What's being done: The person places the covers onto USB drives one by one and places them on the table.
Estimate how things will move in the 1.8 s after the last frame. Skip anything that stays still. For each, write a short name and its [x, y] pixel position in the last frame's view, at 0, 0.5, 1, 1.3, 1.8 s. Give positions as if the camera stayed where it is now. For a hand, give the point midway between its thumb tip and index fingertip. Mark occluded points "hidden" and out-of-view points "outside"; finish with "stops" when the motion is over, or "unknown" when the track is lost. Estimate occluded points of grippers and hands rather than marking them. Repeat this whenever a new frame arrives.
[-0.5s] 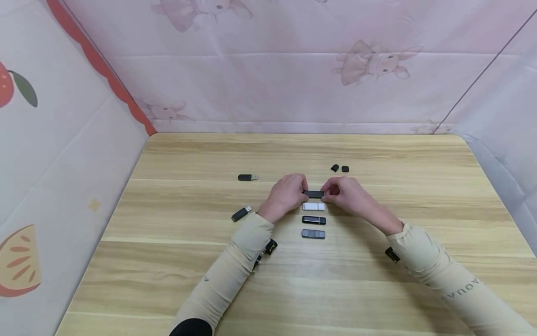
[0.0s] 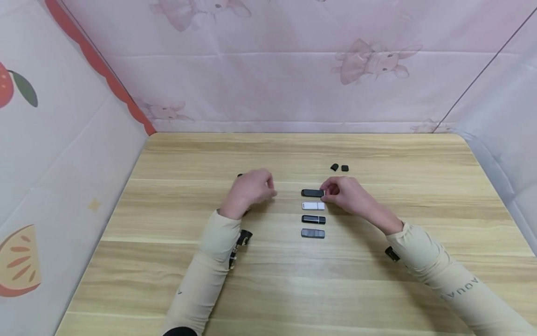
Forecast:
left hand: [270, 193] [242, 209] [238, 214] stops
right hand: [319, 195] [322, 194] [340, 187] [343, 176] [341, 170]

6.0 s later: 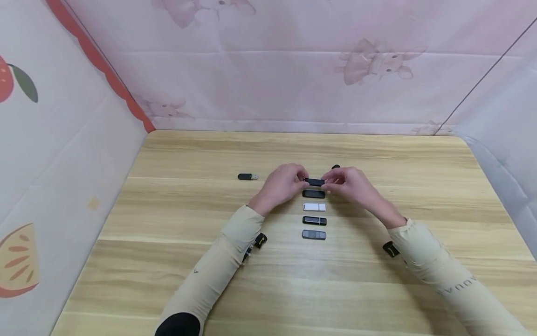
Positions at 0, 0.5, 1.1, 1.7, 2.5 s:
left hand: [305, 182] [303, 184] [270, 172] [242, 179] [246, 174]
right hand: [319, 185] [318, 185] [320, 186] [326, 182] [333, 168]

